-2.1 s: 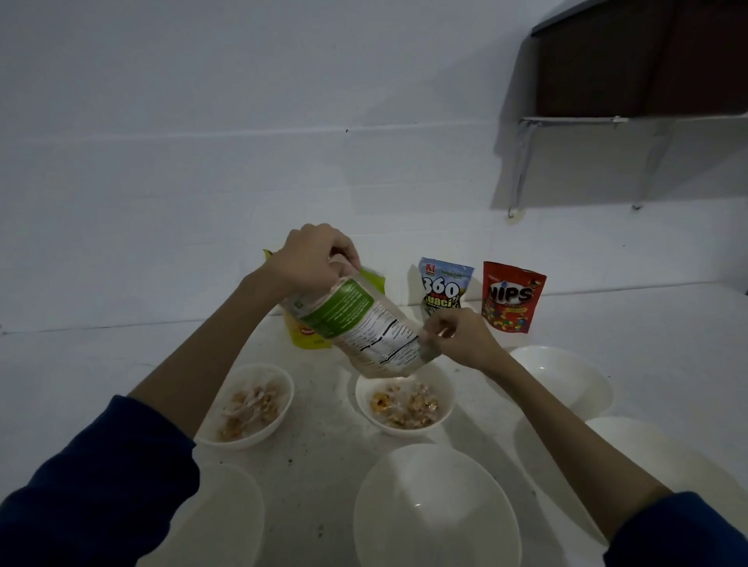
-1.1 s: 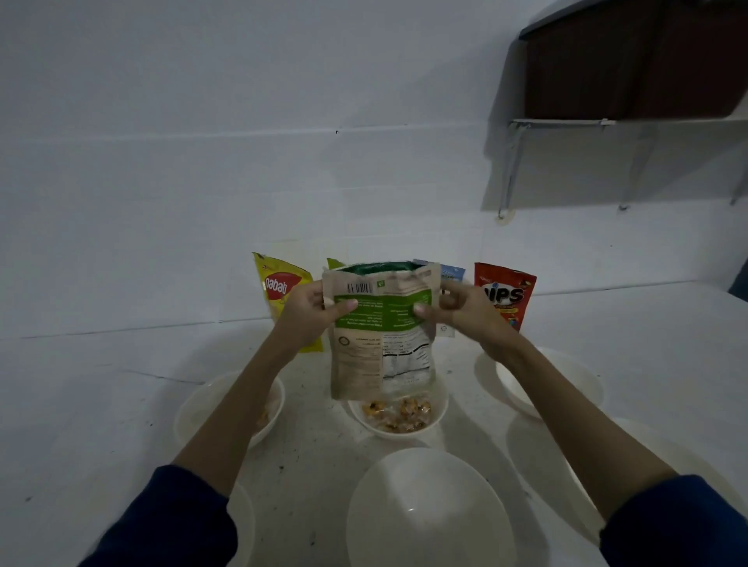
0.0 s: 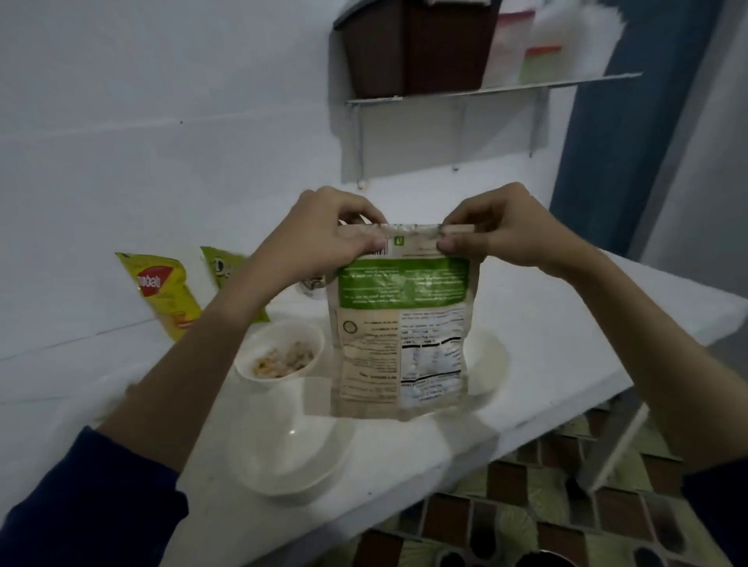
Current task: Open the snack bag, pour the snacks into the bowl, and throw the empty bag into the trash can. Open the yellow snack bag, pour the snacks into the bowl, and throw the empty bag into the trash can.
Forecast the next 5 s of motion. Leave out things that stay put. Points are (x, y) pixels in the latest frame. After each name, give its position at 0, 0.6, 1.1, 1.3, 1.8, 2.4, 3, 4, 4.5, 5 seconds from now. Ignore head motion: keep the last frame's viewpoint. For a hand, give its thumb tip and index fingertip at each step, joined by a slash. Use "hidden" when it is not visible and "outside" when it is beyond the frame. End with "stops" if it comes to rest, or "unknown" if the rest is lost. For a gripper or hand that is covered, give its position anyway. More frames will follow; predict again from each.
beige and green snack bag: (403, 320) (719, 543) outside outside outside hidden hidden hidden hidden hidden
yellow Nabati snack bag: (164, 295) (164, 295) (164, 295) (164, 295) (164, 295) (164, 295) (177, 298) (77, 295) outside outside
left hand: (388, 240)/(391, 224) (686, 496)/(683, 476) outside outside (613, 560)/(593, 556) (342, 358)/(329, 359) (123, 286)/(114, 278) outside/(3, 248) outside outside
right hand: (439, 240)/(437, 233) (728, 500)/(747, 496) outside outside (648, 542)/(660, 551) (387, 339)/(391, 343) (174, 271)/(192, 262) (58, 234)/(52, 234) outside outside

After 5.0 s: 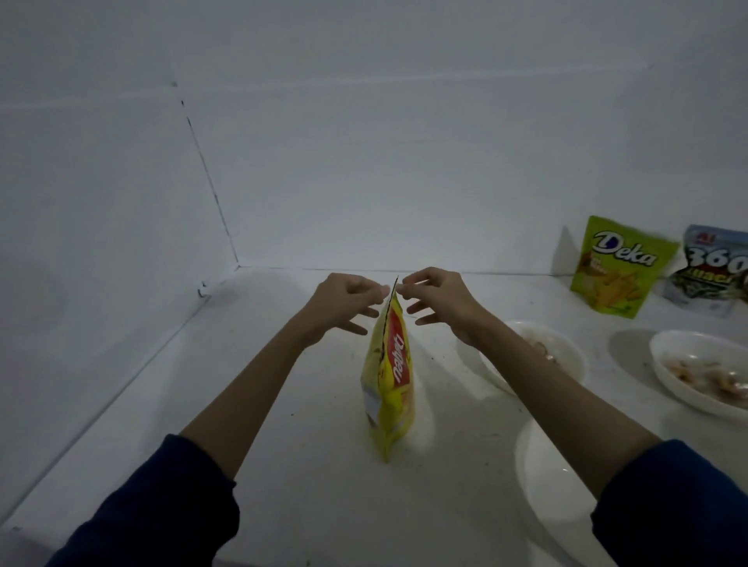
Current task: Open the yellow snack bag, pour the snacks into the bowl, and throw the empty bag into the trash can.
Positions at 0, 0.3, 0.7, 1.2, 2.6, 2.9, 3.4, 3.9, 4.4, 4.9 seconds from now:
yellow Nabati snack bag: (389, 372) (390, 373) (389, 375) (388, 374) (381, 373) (381, 363) (379, 353) (374, 348) (386, 348) (400, 347)
left hand: (389, 287)/(386, 291) (396, 292)/(395, 292) (396, 293)/(394, 292) (393, 297)/(391, 281) (369, 332)/(382, 320) (343, 312)/(350, 304) (358, 292)/(347, 292) (333, 300)/(338, 282) (366, 307)/(365, 300) (386, 362)/(384, 347)
right hand: (397, 285)/(403, 285) (394, 291)/(398, 294) (399, 295)/(397, 294) (396, 294)/(393, 291) (397, 326)/(385, 323) (439, 314)/(434, 310) (419, 288)/(422, 272) (419, 318)/(426, 323) (432, 277)/(428, 257) (403, 285)/(404, 283)

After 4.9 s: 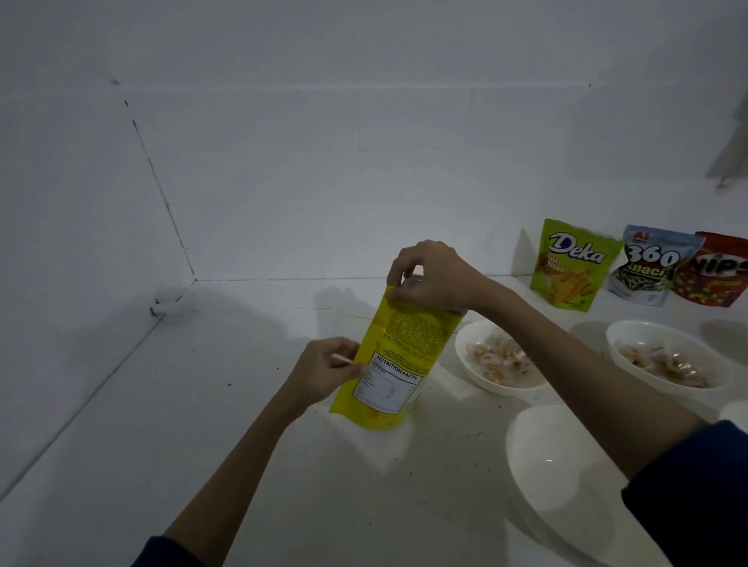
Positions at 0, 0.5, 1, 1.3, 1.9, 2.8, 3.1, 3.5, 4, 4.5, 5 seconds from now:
yellow Nabati snack bag: (395, 354) (427, 346) (518, 412) (550, 430) (561, 410) (581, 408) (590, 398) (580, 406) (628, 375) (668, 402) (648, 387)
left hand: (371, 370)/(369, 355) (353, 329)/(362, 326) (480, 346)/(476, 343) (513, 359)/(536, 363) (538, 325)/(547, 326) (577, 329)/(590, 329) (594, 318)/(616, 321) (605, 312)/(621, 316) (638, 374)/(529, 260) (610, 343)/(598, 309) (596, 320)/(585, 315)
right hand: (387, 291)/(387, 289) (486, 283)/(488, 283) (629, 379)/(644, 384) (661, 406)/(676, 412) (678, 402)/(696, 409) (700, 401)/(718, 406) (707, 397)/(728, 403) (700, 419)/(696, 410) (695, 370)/(672, 352) (735, 322)/(718, 307) (736, 312)/(711, 302)

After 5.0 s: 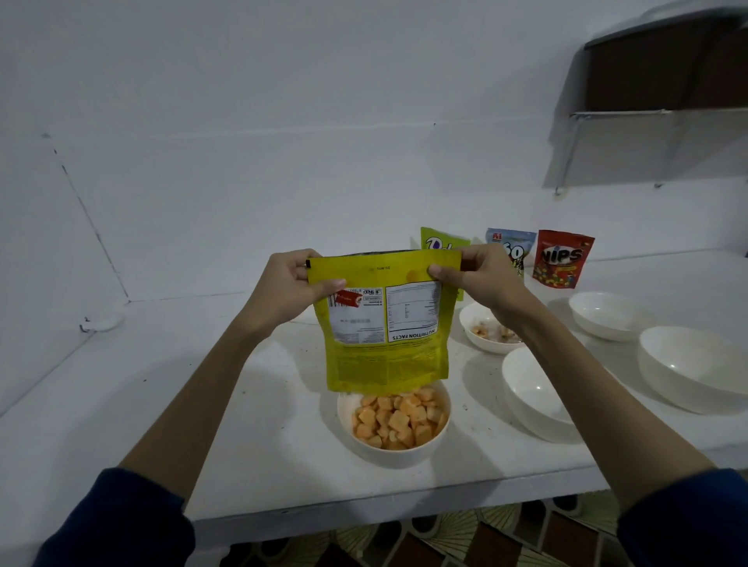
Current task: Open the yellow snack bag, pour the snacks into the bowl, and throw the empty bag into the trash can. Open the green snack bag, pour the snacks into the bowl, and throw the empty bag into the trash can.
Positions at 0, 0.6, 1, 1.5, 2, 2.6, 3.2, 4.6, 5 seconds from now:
yellow Nabati snack bag: (385, 321) (447, 306) outside outside outside outside outside hidden hidden
green Deka snack bag: (443, 241) (443, 241) (443, 241) (443, 241) (443, 241) (443, 241) (443, 241) (447, 264) (423, 245)
left hand: (344, 279)/(334, 276) (401, 253)/(409, 229) outside outside outside outside outside/(734, 357) (433, 231)/(437, 226) (412, 212)/(411, 213)
right hand: (429, 268)/(427, 265) (500, 262)/(505, 250) outside outside outside outside outside (454, 241)/(453, 240) (439, 211)/(431, 214)

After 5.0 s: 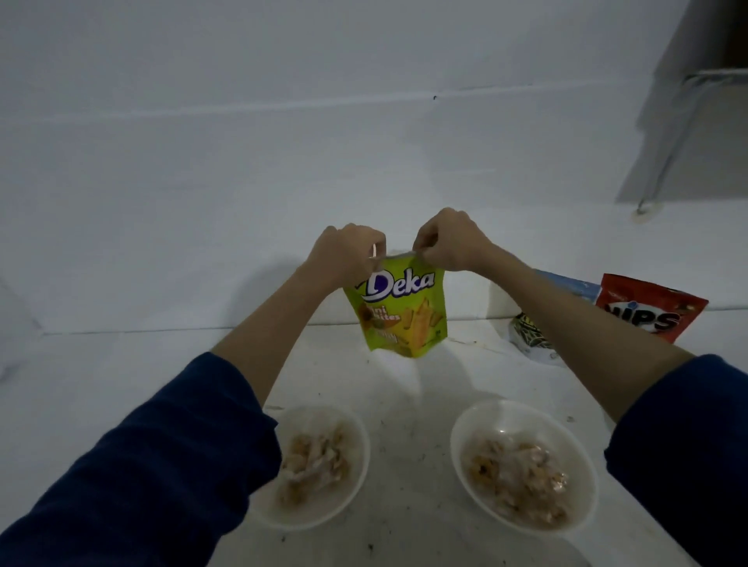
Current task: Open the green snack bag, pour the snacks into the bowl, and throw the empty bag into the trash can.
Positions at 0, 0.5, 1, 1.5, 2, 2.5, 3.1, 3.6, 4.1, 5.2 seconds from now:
green Deka snack bag: (400, 304) (151, 420) (68, 513) (86, 509) (88, 511) (105, 503) (90, 489) (84, 488) (82, 488) (94, 475)
left hand: (379, 253)/(379, 253) (69, 385)/(75, 375) outside outside outside (13, 444)/(34, 432) outside/(14, 420) outside/(5, 424) outside/(2, 425) outside/(4, 466)
right hand: (426, 253)/(414, 255) (140, 352)/(132, 347) (23, 445)/(39, 407) outside/(11, 470) (24, 447)/(14, 466) (29, 432)/(48, 440) (10, 434)/(11, 444) outside outside outside/(8, 462)

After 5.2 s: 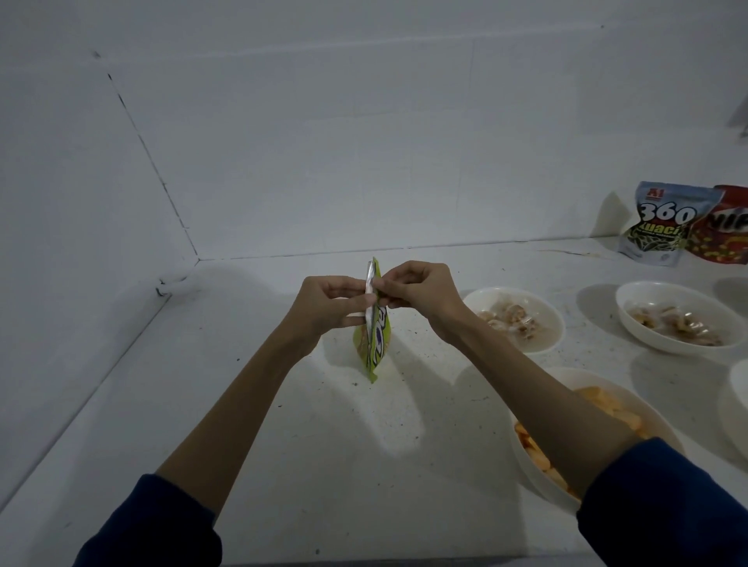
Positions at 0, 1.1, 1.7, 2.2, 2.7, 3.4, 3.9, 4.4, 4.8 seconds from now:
green Deka snack bag: (373, 324) (376, 322) (377, 324) (376, 328) (373, 327) (371, 334) (375, 334) (385, 338) (389, 333)
left hand: (372, 298)/(378, 288) (386, 277)/(385, 269) (381, 280)/(386, 270) (379, 286)/(382, 271) (380, 281)/(381, 274) (382, 281)/(386, 273) (376, 285)/(377, 277) (370, 310)/(370, 284) (367, 297)/(371, 292)
right hand: (373, 284)/(381, 285) (385, 266)/(384, 266) (385, 273)/(384, 273) (386, 277)/(391, 286) (385, 275)/(396, 291) (392, 284)/(393, 283) (402, 291)/(396, 292) (397, 312)/(390, 307) (410, 302)/(405, 303)

